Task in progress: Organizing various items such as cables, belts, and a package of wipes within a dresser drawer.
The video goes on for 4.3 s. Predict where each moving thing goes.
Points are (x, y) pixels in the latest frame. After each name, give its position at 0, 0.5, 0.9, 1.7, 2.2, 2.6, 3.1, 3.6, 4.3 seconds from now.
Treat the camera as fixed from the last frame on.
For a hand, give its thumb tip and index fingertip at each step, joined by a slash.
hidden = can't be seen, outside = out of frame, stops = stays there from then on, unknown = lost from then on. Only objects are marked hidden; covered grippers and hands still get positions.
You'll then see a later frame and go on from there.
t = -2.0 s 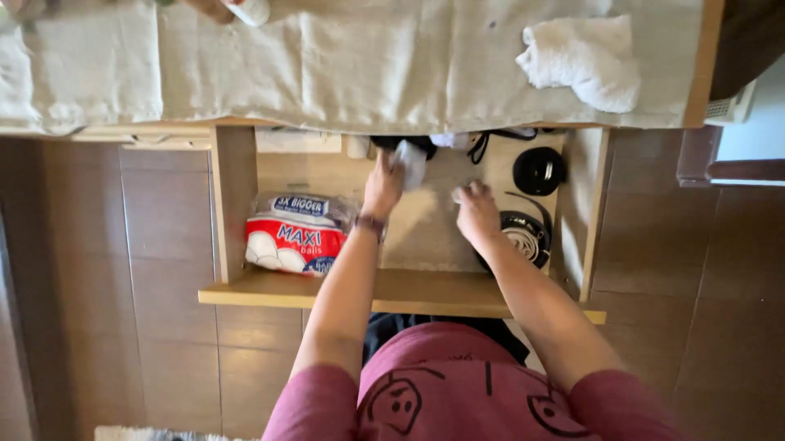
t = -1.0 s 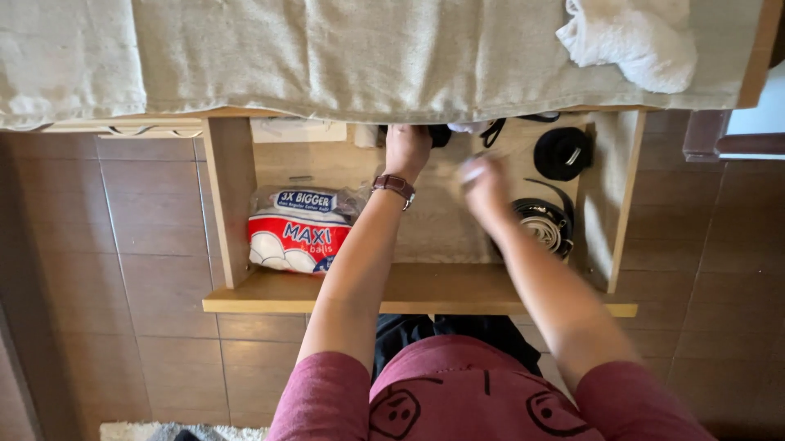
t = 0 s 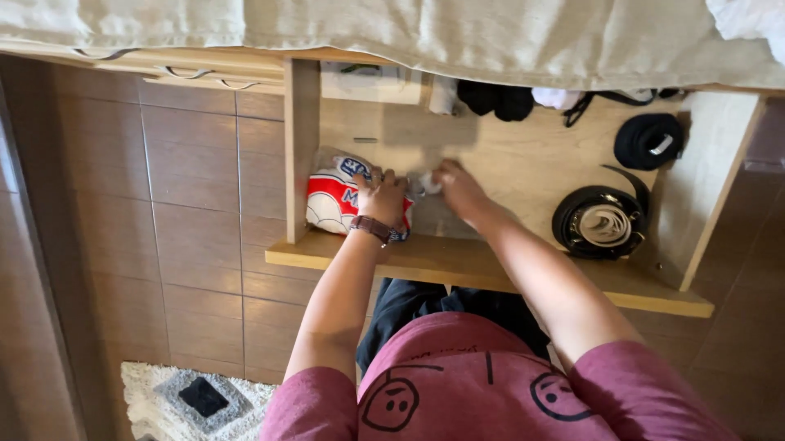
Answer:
red and white bag of cotton balls: (353, 196) (384, 204) (384, 204) (384, 204) (366, 191) (369, 190) (389, 196) (394, 199) (375, 190)
small white cotton wad: (430, 181) (441, 198) (520, 227) (475, 235) (522, 160) (477, 176) (458, 221) (478, 232) (532, 147)
left hand: (401, 228)/(405, 185) (381, 140)/(377, 132) (358, 92)/(362, 88) (347, 89)/(352, 83) (431, 183)/(425, 176) (433, 186)/(438, 174) (438, 193)/(444, 187) (451, 196)/(445, 181) (418, 164)/(409, 160)
right hand: (438, 186)/(430, 177) (455, 198)/(442, 197) (518, 234)/(517, 241) (472, 241)/(464, 234) (527, 171)/(529, 168) (482, 186)/(484, 165) (462, 232)/(463, 224) (481, 236)/(473, 231) (525, 152)/(527, 155)

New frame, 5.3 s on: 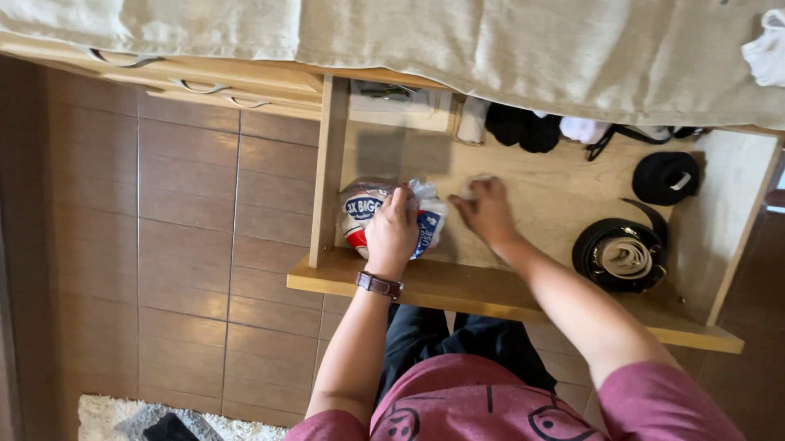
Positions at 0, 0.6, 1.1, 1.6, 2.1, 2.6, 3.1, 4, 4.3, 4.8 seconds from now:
red and white bag of cotton balls: (390, 220) (395, 227) (389, 245) (398, 207) (414, 155) (415, 154) (420, 162) (403, 121) stops
small white cotton wad: (475, 190) hidden hidden hidden (410, 241) (433, 253) (438, 257) (425, 261) (425, 254) (426, 231)
left hand: (415, 208)/(411, 199) (391, 220)/(389, 213) (358, 244)/(360, 237) (381, 203)/(373, 190) (390, 138)/(376, 120) (446, 168)/(391, 132) (439, 177)/(403, 122) (415, 134)/(357, 121) (450, 122)/(414, 88) (370, 144)/(344, 137)
right hand: (452, 199)/(469, 185) (395, 200)/(390, 193) (376, 211)/(374, 210) (369, 171)/(368, 163) (420, 247)/(415, 248) (437, 259)/(443, 260) (439, 267)/(439, 264) (429, 267)/(428, 264) (435, 265)/(423, 258) (441, 240)/(435, 237)

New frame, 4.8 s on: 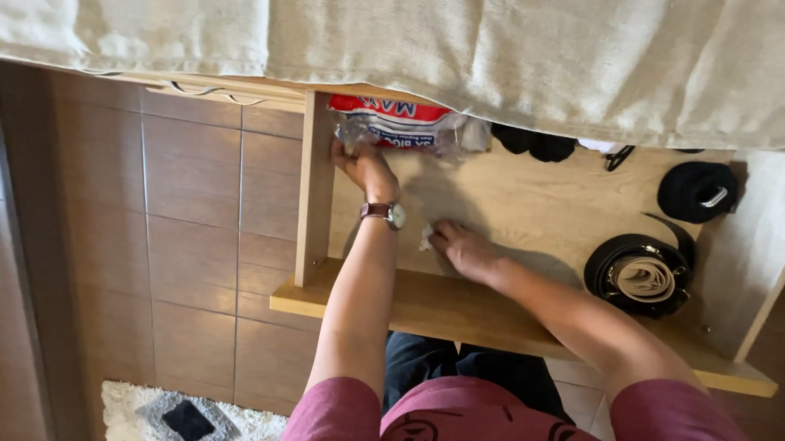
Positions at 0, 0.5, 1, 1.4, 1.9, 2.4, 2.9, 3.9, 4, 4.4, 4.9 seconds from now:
red and white bag of cotton balls: (395, 125) (410, 115) stops
small white cotton wad: (427, 236) (440, 245) (453, 253) (474, 253) (503, 252) (535, 252) (585, 185) (405, 156) (423, 168) hidden hidden
left hand: (364, 143)/(336, 137) (383, 142)/(344, 140) (378, 139)/(352, 130) (407, 178)/(408, 167) (415, 175)/(413, 157) (473, 222)/(474, 195) (495, 237)/(495, 218) (398, 154)/(397, 141) (421, 161)/(418, 143) (506, 277)/(508, 275) (544, 267)/(546, 263)
right hand: (442, 247)/(436, 243) (375, 215)/(374, 206) (455, 262)/(458, 263) (395, 182)/(392, 173) (392, 241)/(392, 243) (531, 256)/(528, 266) (579, 194)/(585, 178) (589, 290)/(580, 269) (592, 288)/(581, 269) (612, 244)/(612, 228) (599, 290)/(597, 268)

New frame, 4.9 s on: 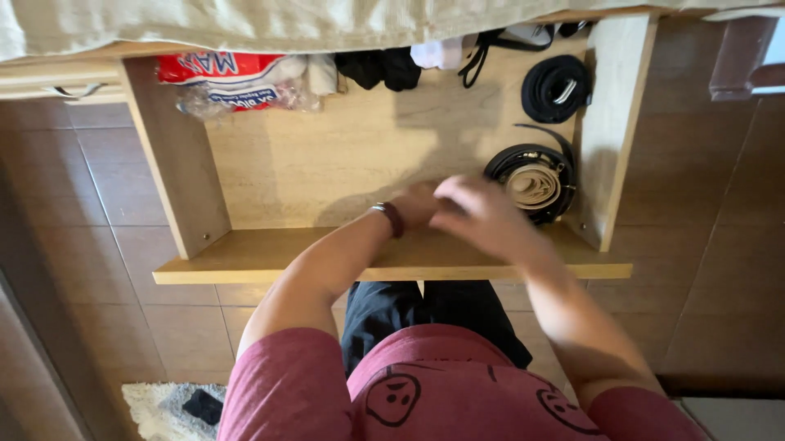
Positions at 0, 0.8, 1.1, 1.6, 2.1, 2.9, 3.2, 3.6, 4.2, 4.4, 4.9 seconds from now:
small white cotton wad: hidden hidden hidden (431, 152) (460, 131) outside outside outside hidden hidden hidden
wooden dresser drawer: (395, 172) (394, 169) (396, 169) (463, 169) stops
left hand: (440, 207)/(444, 202) (360, 185)/(364, 179) (413, 200)/(413, 193) (429, 155)/(423, 143) (462, 132)/(458, 111) outside outside outside outside outside outside
right hand: (433, 215)/(434, 196) (413, 271)/(407, 248) (392, 274)/(400, 239) (431, 180)/(446, 150) (455, 140)/(461, 110) outside outside outside outside outside outside

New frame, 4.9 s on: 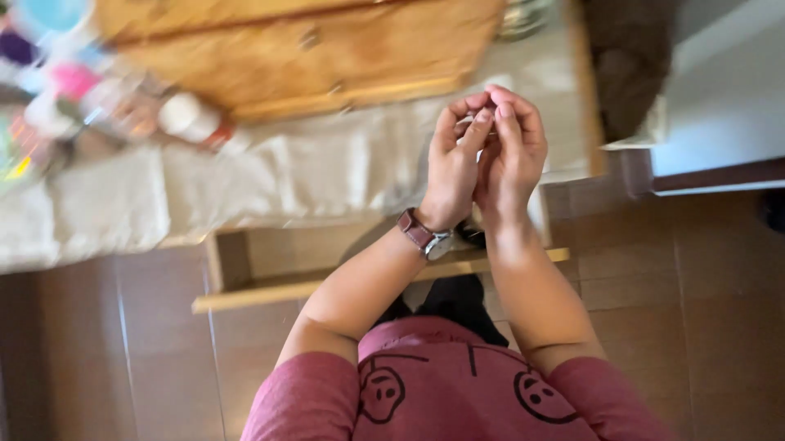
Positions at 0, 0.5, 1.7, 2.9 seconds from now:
left hand: (485, 113)/(481, 95) (321, 170)/(321, 160) (205, 166)/(205, 162) (19, 232)/(25, 228)
right hand: (499, 121)/(494, 112) (316, 167)/(310, 159) (169, 169)/(161, 167) (14, 251)/(22, 254)

